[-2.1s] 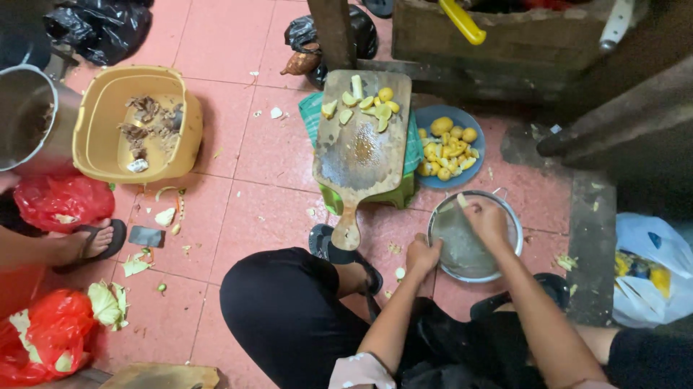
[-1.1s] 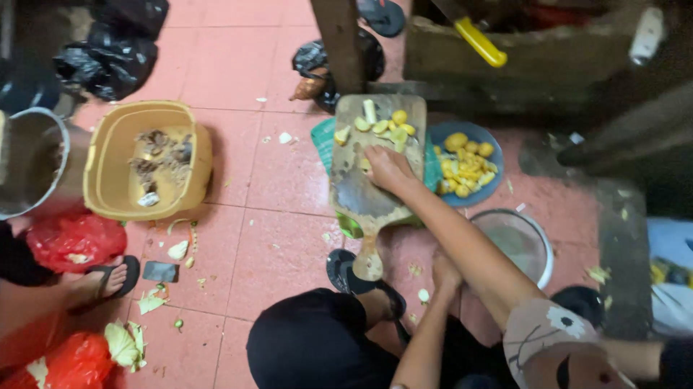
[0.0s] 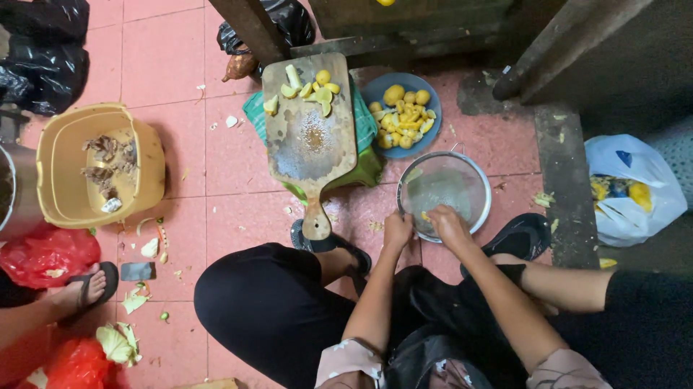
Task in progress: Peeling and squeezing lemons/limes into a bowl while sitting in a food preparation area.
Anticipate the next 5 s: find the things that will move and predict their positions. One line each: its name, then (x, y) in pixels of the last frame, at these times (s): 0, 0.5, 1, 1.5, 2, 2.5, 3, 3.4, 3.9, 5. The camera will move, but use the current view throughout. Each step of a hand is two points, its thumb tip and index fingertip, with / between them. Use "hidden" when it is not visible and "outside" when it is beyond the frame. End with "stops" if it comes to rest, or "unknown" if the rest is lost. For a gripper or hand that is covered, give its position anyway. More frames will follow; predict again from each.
lemon wedge: (426, 216) (424, 216) (424, 217) (425, 201) (423, 222) (421, 215) (424, 218) (423, 214) (424, 214) (419, 223)
right hand: (430, 218)/(427, 219) (430, 217)/(429, 219) (435, 217)/(430, 219) (430, 202)/(429, 206) (427, 219)/(427, 224) (427, 213)/(425, 215) (430, 218)/(428, 221) (428, 215)/(429, 217) (427, 213)/(426, 216) (421, 218)/(424, 221)

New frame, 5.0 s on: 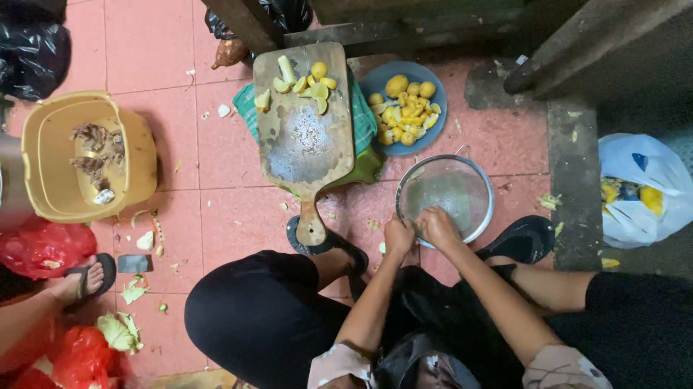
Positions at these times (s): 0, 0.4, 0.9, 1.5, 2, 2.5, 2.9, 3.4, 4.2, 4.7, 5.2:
left hand: (405, 221)/(400, 222) (406, 222)/(403, 222) (407, 221)/(403, 220) (408, 220)/(404, 219) (411, 227)/(408, 231) stops
right hand: (420, 221)/(423, 225) (430, 219)/(430, 216) (428, 224)/(432, 222) (434, 229)/(429, 230) (428, 226)/(427, 226) (427, 224)/(426, 229) (427, 224)/(428, 222) (432, 221)/(429, 220) (425, 215)/(429, 218) (429, 214)/(431, 213) (424, 222)/(422, 223)

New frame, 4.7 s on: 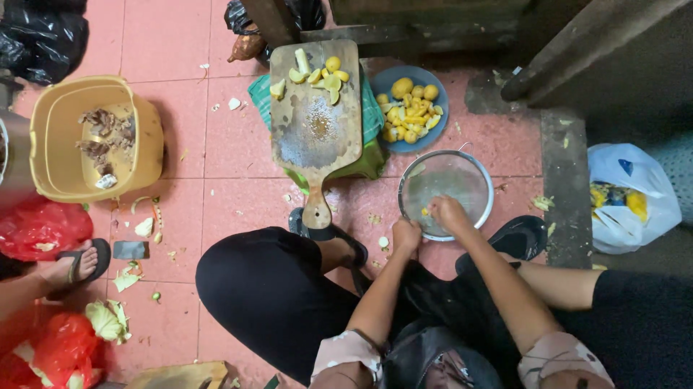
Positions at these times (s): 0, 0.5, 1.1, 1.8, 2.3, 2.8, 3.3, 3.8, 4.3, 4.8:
lemon wedge: (426, 212) (422, 217) (425, 215) (429, 214) (425, 215) (429, 211) (460, 201) (458, 203) (456, 196) (463, 186)
left hand: (412, 222)/(410, 225) (413, 222)/(411, 225) (416, 222)/(412, 225) (414, 223)/(411, 225) (408, 209)/(400, 205) (424, 212)/(426, 205) (454, 208)/(453, 202) (450, 208)/(452, 205) (447, 199)/(450, 197) (462, 191)/(461, 189)
right hand: (431, 209)/(433, 209) (426, 216)/(425, 216) (423, 213)/(422, 212) (435, 211)/(431, 213) (430, 218)/(428, 214) (437, 215)/(435, 212) (461, 209)/(466, 198) (468, 211)/(462, 205) (462, 203)/(459, 203) (469, 195)/(469, 189)

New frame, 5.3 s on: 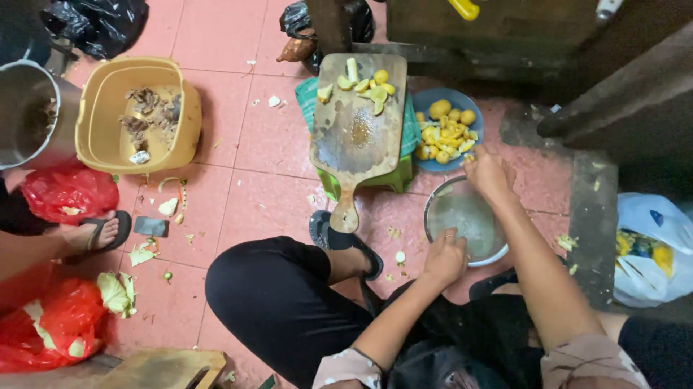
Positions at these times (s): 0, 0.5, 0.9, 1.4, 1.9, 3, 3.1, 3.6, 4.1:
lemon slice: (378, 108) (383, 105) (421, 132) (454, 242) (450, 246) (452, 242) (454, 241) (446, 244) (448, 246)
left hand: (467, 256)/(464, 244) (475, 229)/(466, 216) (450, 210)/(447, 208) (439, 242)/(433, 244) stops
right hand: (471, 166)/(473, 153) (385, 107)/(381, 95) (421, 139)/(423, 127) (453, 228)/(454, 237) (453, 250)/(445, 239) (452, 242)/(454, 243) (457, 243)/(455, 242) (450, 249)/(445, 234) (453, 246)/(451, 244)

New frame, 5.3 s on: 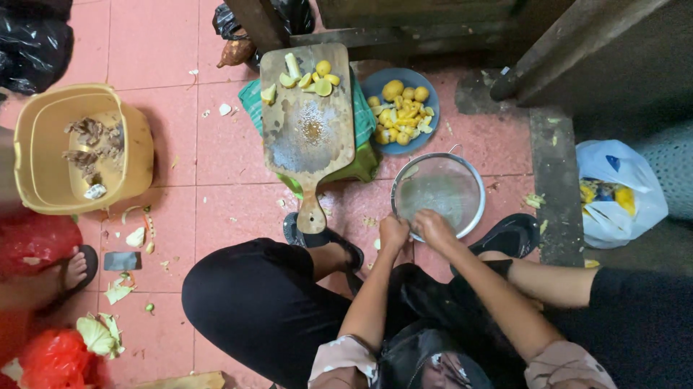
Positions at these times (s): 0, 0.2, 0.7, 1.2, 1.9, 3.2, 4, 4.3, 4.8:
lemon slice: (415, 224) (418, 220) (432, 209) (420, 220) (419, 222) (416, 226) (419, 221) (415, 228) (415, 219)
right hand: (415, 223)/(418, 225) (419, 218)/(421, 218) (430, 215)/(434, 207) (418, 220)/(421, 221) (425, 225)/(425, 224) (419, 225)/(418, 227) (419, 219)/(419, 221) (416, 229)/(419, 231) (416, 217)/(418, 216)

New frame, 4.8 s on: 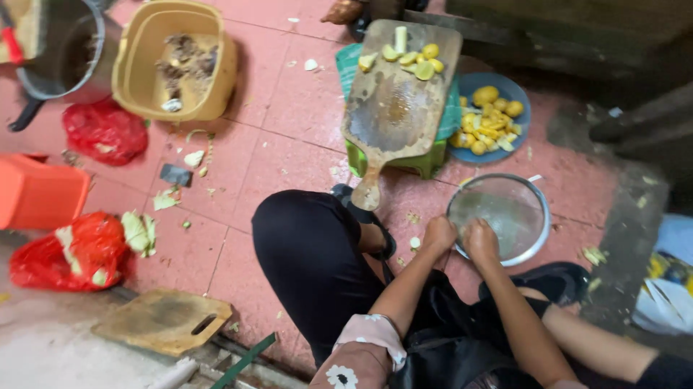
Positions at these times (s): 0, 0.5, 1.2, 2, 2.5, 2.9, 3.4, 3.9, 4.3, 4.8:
lemon slice: (466, 232) (472, 228) (470, 231) (491, 223) (466, 103) hidden hidden hidden hidden hidden
round-cut lemon piece: (423, 70) (423, 70) (423, 70) (423, 70) (423, 70) (420, 75) (471, 247) (464, 244) (463, 240) (461, 231)
left hand: (452, 223)/(448, 228) (449, 223)/(445, 226) (450, 222)/(445, 225) (457, 204)/(443, 190) (452, 195)/(442, 185) (456, 197)/(444, 185) (459, 238)/(450, 238) stops
right hand: (467, 230)/(469, 230) (481, 226)/(477, 225) (469, 229)/(469, 229) (490, 223)/(492, 220) (465, 111)/(469, 99) (414, 78)/(419, 67) (476, 249)/(474, 245) (472, 249)/(467, 249) (468, 245)/(465, 235) (467, 237)/(468, 230)

